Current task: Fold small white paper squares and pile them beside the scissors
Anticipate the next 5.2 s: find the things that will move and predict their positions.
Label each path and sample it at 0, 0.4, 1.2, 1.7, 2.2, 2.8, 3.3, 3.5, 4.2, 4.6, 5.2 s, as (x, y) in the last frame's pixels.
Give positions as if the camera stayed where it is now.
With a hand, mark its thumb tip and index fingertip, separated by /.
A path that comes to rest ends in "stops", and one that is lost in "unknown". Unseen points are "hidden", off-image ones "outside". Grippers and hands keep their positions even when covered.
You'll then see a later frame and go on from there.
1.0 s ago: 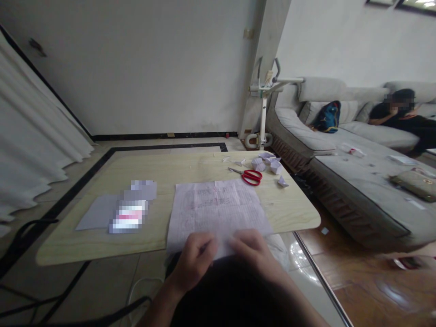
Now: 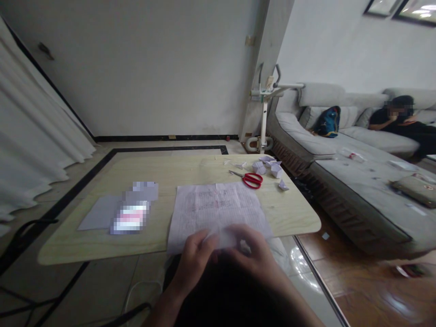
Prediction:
small white folded paper: (226, 240) (225, 239) (226, 242) (226, 241) (228, 240) (230, 241) (227, 243) (230, 244) (231, 248) (236, 250) (233, 251)
left hand: (217, 234)/(214, 249) (220, 234)/(220, 248) (220, 237)/(221, 246) (221, 237)/(222, 251) (224, 238)/(222, 255) (223, 236)/(220, 253) (222, 247)/(223, 238) (223, 246)/(227, 248) (221, 249)/(225, 256) (219, 249)/(226, 247) (220, 250)/(227, 253)
right hand: (228, 249)/(226, 232) (229, 249)/(224, 233) (230, 251)/(224, 237) (230, 254)/(223, 235) (232, 254)/(224, 235) (231, 248)/(225, 241) (237, 241)/(234, 244) (237, 245)/(235, 247) (241, 248)/(239, 250) (237, 250)/(240, 246) (237, 257)/(234, 256)

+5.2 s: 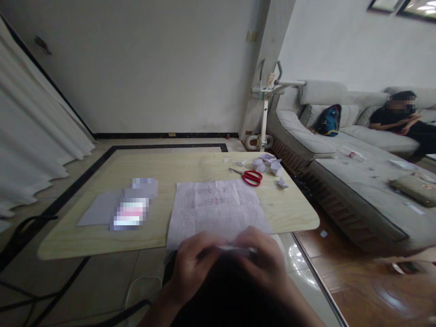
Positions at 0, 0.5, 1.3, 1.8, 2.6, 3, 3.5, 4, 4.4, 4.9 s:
small white folded paper: (232, 247) (227, 231) stops
left hand: (219, 245)/(226, 248) (219, 229)/(220, 245) (221, 229)/(219, 243) (220, 229)/(219, 244) (217, 229)/(217, 246) (221, 231)/(221, 236) (221, 231)/(217, 247) (222, 231)/(222, 239) (221, 230)/(220, 245) (220, 231)/(218, 246)
right hand: (235, 252)/(233, 251) (229, 234)/(233, 244) (230, 228)/(235, 243) (231, 228)/(237, 244) (226, 235)/(227, 241) (228, 230)/(233, 244) (229, 229)/(235, 244) (229, 229)/(236, 244) (224, 235)/(230, 240) (227, 234)/(230, 240)

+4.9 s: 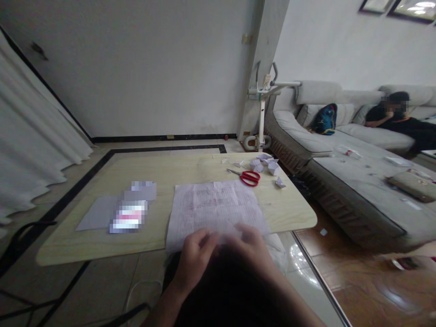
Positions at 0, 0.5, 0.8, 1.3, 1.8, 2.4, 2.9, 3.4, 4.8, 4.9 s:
left hand: (219, 231)/(217, 246) (219, 232)/(215, 246) (216, 231)/(214, 246) (214, 230)/(213, 249) (216, 230)/(214, 248) (215, 229)/(218, 246) (221, 236)/(219, 240) (215, 230)/(219, 252) (220, 244)/(221, 231) (221, 242)/(221, 231)
right hand: (226, 234)/(229, 240) (228, 231)/(234, 241) (228, 231)/(235, 243) (230, 228)/(238, 245) (228, 230)/(236, 244) (233, 227)/(239, 247) (225, 235)/(227, 238) (231, 228)/(237, 246) (230, 241)/(226, 230) (230, 240)/(226, 232)

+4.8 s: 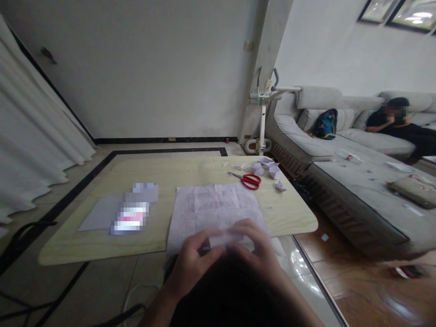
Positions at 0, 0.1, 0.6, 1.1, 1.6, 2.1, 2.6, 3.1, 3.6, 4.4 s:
small white folded paper: (223, 239) (223, 239) (225, 239) (223, 241) (223, 240) (222, 240) (211, 249) (208, 251) (210, 246) (224, 241)
left hand: (221, 247)/(223, 234) (222, 246)/(222, 234) (223, 239)/(226, 239) (219, 236)/(217, 250) (219, 234)/(219, 246) (222, 236)/(227, 241) (225, 238)/(229, 245) (225, 238)/(229, 245) (223, 238)/(225, 246) (217, 233)/(220, 237)
right hand: (231, 244)/(227, 233) (231, 244)/(227, 235) (233, 237)/(231, 240) (230, 238)/(231, 245) (225, 239)/(227, 248) (224, 241)/(222, 248) (220, 248)/(222, 254) (220, 251)/(220, 256) (219, 254)/(218, 256) (231, 242)/(233, 248)

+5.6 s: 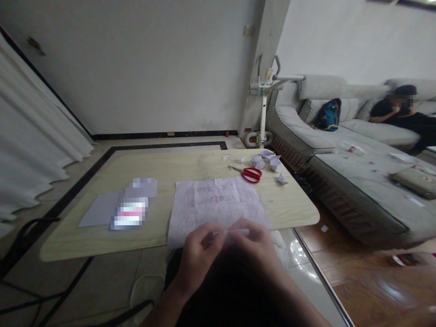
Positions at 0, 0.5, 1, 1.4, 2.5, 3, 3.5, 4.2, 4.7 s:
left hand: (223, 233)/(225, 239) (223, 231)/(224, 236) (219, 228)/(218, 236) (216, 225)/(216, 238) (217, 226)/(219, 236) (223, 230)/(222, 243) (212, 222)/(215, 240) (223, 228)/(224, 243) (223, 231)/(226, 227)
right hand: (229, 233)/(230, 237) (230, 230)/(231, 237) (228, 228)/(229, 236) (228, 226)/(233, 240) (233, 224)/(235, 237) (227, 227)/(229, 232) (235, 222)/(236, 238) (235, 222)/(238, 237) (236, 224)/(241, 235)

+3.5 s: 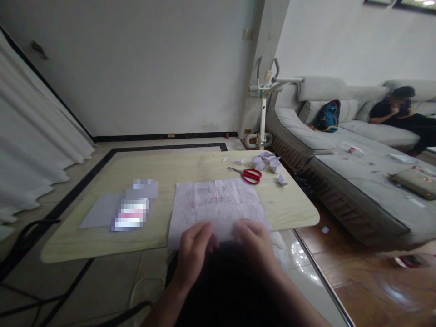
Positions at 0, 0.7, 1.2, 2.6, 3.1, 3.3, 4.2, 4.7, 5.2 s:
left hand: (213, 223)/(216, 241) (223, 229)/(224, 244) (223, 232)/(226, 228) (223, 228)/(222, 231) (222, 237)/(229, 234) (226, 242)/(230, 236) (227, 235)/(225, 235) (230, 236)/(225, 236) (229, 235)/(230, 231)
right hand: (236, 222)/(236, 239) (235, 223)/(238, 238) (236, 225)/(241, 235) (231, 243)/(226, 229) (229, 243)/(225, 230) (229, 244)/(226, 234) (231, 238)/(228, 232) (232, 237)/(228, 233) (233, 236)/(230, 237)

